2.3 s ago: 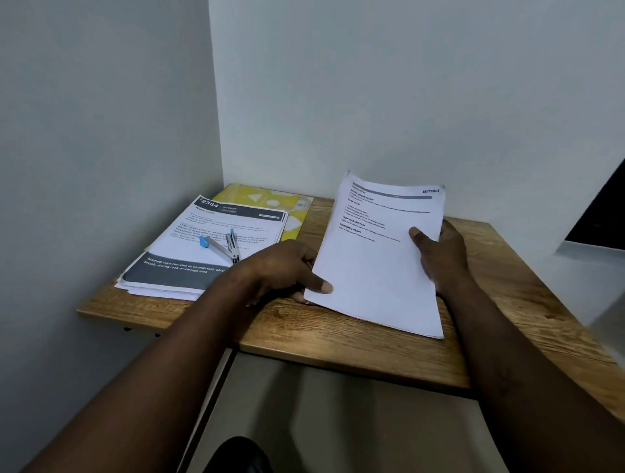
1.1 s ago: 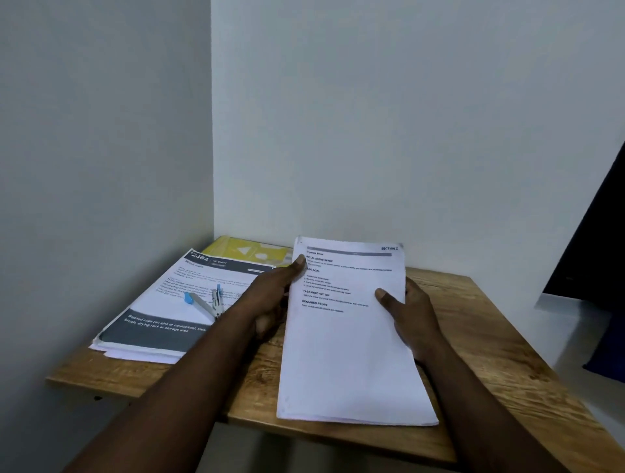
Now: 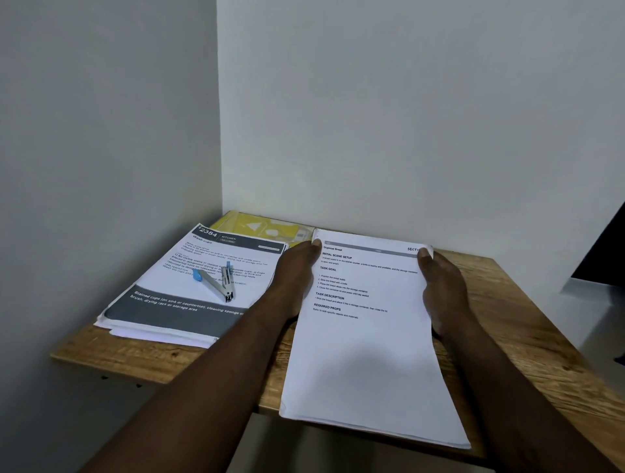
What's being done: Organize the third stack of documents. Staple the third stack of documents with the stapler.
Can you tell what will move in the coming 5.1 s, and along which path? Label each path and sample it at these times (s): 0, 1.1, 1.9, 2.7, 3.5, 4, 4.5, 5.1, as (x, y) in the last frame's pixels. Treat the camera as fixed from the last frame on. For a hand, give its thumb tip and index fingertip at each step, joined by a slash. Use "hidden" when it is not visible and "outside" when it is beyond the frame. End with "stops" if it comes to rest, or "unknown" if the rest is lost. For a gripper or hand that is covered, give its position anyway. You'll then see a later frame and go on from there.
stack of white printed sheets with a thin gray header: (369, 322) (367, 324) (188, 365) (216, 365) (357, 345) (364, 339) (360, 339) (371, 343)
small blue and silver stapler: (219, 284) (219, 284) (222, 271) (273, 276) (412, 285) (415, 283) (422, 270) (423, 263)
left hand: (320, 241)/(331, 251) (313, 245)/(316, 264) (140, 280)/(129, 305) (178, 268)/(169, 283) (337, 260)/(329, 277) (346, 260)/(337, 277) (347, 263)/(340, 267) (364, 271)/(361, 269)
right hand: (422, 254)/(409, 252) (415, 255)/(403, 257) (211, 268)/(235, 273) (291, 271)/(302, 266) (409, 295)/(418, 274) (418, 297)/(431, 298) (419, 284)/(429, 269) (410, 271)/(420, 262)

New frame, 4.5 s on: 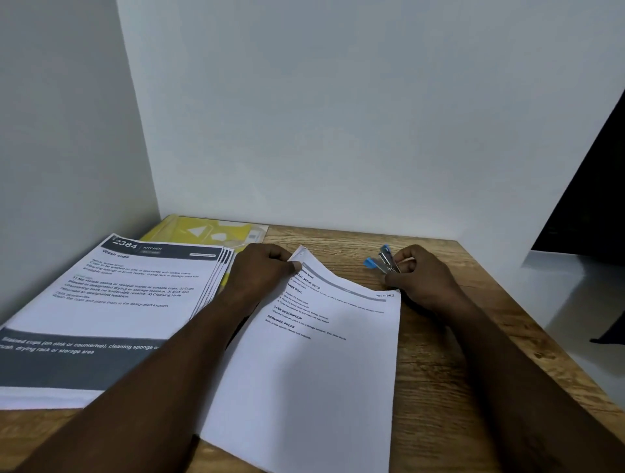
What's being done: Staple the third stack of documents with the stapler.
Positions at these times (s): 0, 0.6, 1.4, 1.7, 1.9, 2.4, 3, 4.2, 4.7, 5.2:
stack of white printed sheets with a thin gray header: (322, 351) (333, 357) (336, 360) (334, 360) (334, 359) (338, 359) (341, 367) (340, 366) stops
small blue and silver stapler: (385, 263) (384, 258) (401, 253) (381, 258) (383, 255) (364, 267) (359, 268) (353, 266) (349, 269) (350, 271)
left hand: (301, 265)/(294, 271) (319, 274)/(316, 273) (323, 274)/(320, 272) (321, 274)/(318, 272) (321, 274)/(317, 271) (329, 273)/(327, 271) (335, 272)/(332, 275) (337, 277)/(332, 271) (354, 305)/(356, 256) (357, 295)/(355, 265)
right hand: (383, 280)/(392, 262) (371, 268)/(381, 257) (401, 237)/(384, 246) (389, 263)/(374, 243) (382, 283)/(370, 241) (342, 300)/(346, 253) (336, 284)/(343, 261) (336, 281)/(340, 266) (335, 278)/(335, 264) (334, 277)/(341, 272)

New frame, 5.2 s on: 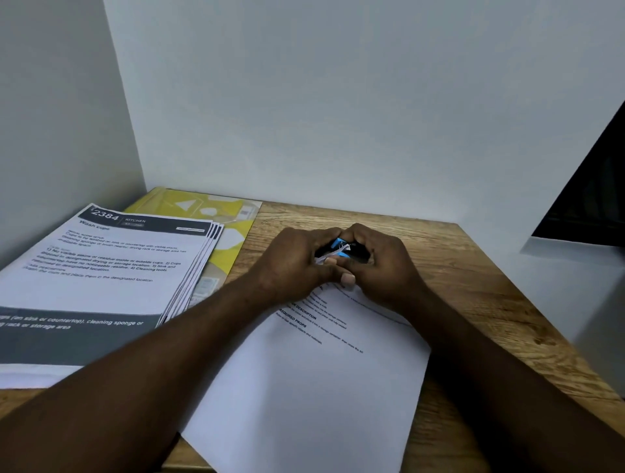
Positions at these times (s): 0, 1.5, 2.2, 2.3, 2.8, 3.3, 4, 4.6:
small blue and silver stapler: (348, 250) (350, 240) (346, 243) (343, 247) (346, 250) (344, 248) (358, 239) (386, 237)
left hand: (354, 275)/(354, 244) (333, 247)/(340, 240) (330, 232)/(330, 249) (326, 231)/(323, 250) (320, 240)/(326, 253) (319, 239)/(324, 252) (326, 244)/(322, 254) (313, 230)/(307, 241)
right hand: (330, 256)/(338, 250) (335, 249)/(330, 211) (331, 247)/(344, 239) (326, 258)/(339, 240) (335, 258)/(334, 241) (339, 254)/(334, 238) (351, 231)/(359, 221) (380, 228)/(387, 218)

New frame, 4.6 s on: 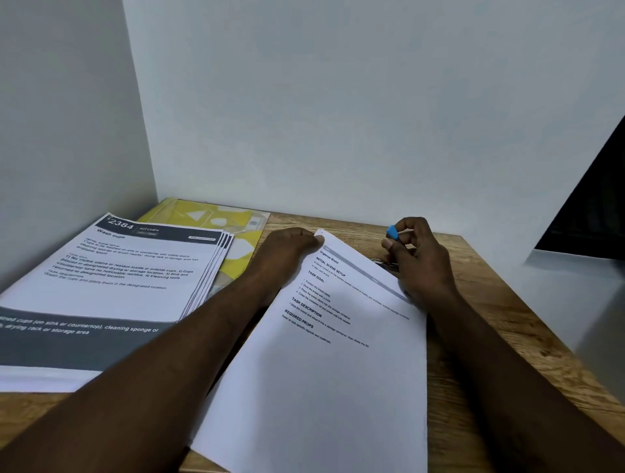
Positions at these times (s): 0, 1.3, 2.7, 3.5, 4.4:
small blue and silver stapler: (393, 249) (410, 267) (414, 261) (397, 265) (406, 254)
left hand: (322, 241)/(316, 252) (324, 247)/(316, 258) (317, 266)/(319, 266) stops
right hand: (387, 239)/(394, 229) (410, 232)/(414, 239) (402, 261)/(425, 255) (386, 262)/(379, 251) (428, 212)/(396, 243)

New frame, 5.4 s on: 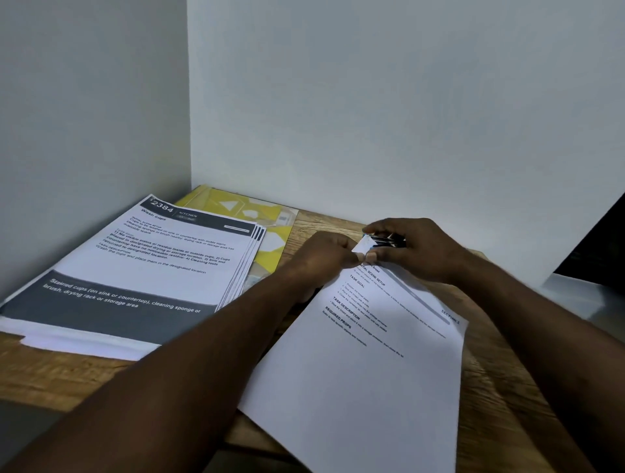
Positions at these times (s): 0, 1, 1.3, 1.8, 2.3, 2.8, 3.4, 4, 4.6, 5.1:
small blue and silver stapler: (388, 241) (384, 238) (382, 236) (376, 235) (377, 235) (373, 236) (365, 234) (362, 236) (361, 241) (362, 243)
left hand: (360, 259)/(361, 263) (358, 256)/(361, 258) (360, 257)/(363, 256) (362, 255)/(363, 255) (360, 254)/(361, 256) (364, 249)/(356, 257) (377, 253)/(367, 229) (367, 254)/(365, 236) (361, 261)/(358, 236) (352, 267)/(346, 241)
right hand: (371, 253)/(365, 228) (367, 251)/(366, 234) (368, 246)/(359, 236) (363, 245)/(356, 235) (361, 244)/(355, 237) (365, 239)/(357, 236) (362, 236)/(361, 234) (357, 236)/(359, 228) (353, 243)/(353, 231) (346, 251)/(350, 237)

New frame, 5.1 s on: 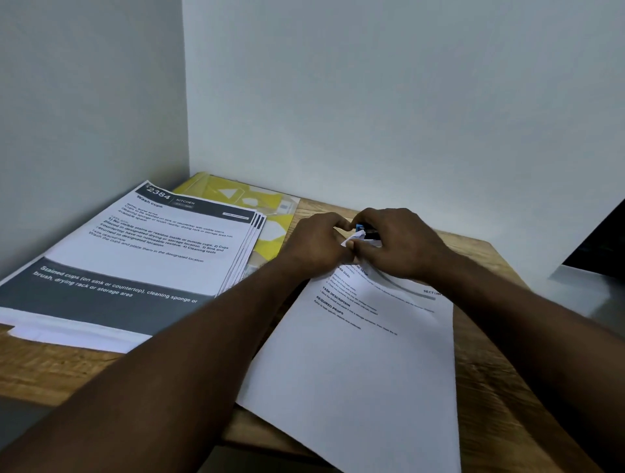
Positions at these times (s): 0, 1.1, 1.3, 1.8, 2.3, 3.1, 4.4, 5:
stack of white printed sheets with a thin gray header: (366, 335) (364, 347) (363, 346) (364, 339) (361, 337) (363, 335) (361, 333) (357, 332)
small blue and silver stapler: (366, 232) (376, 235) (369, 235) (362, 237) (358, 234) (360, 235) (366, 225) (419, 247)
left hand: (355, 257)/(349, 230) (354, 227)/(354, 243) (348, 228)/(352, 238) (347, 225)/(348, 239) (340, 225)/(341, 240) (337, 228)/(348, 236) (341, 223)/(344, 227) (348, 232)/(344, 239)
right hand: (349, 240)/(354, 226) (370, 240)/(375, 230) (364, 245)/(364, 227) (363, 238)/(359, 225) (357, 240)/(355, 225) (351, 240)/(348, 228) (371, 221)/(372, 231) (416, 234)/(419, 247)

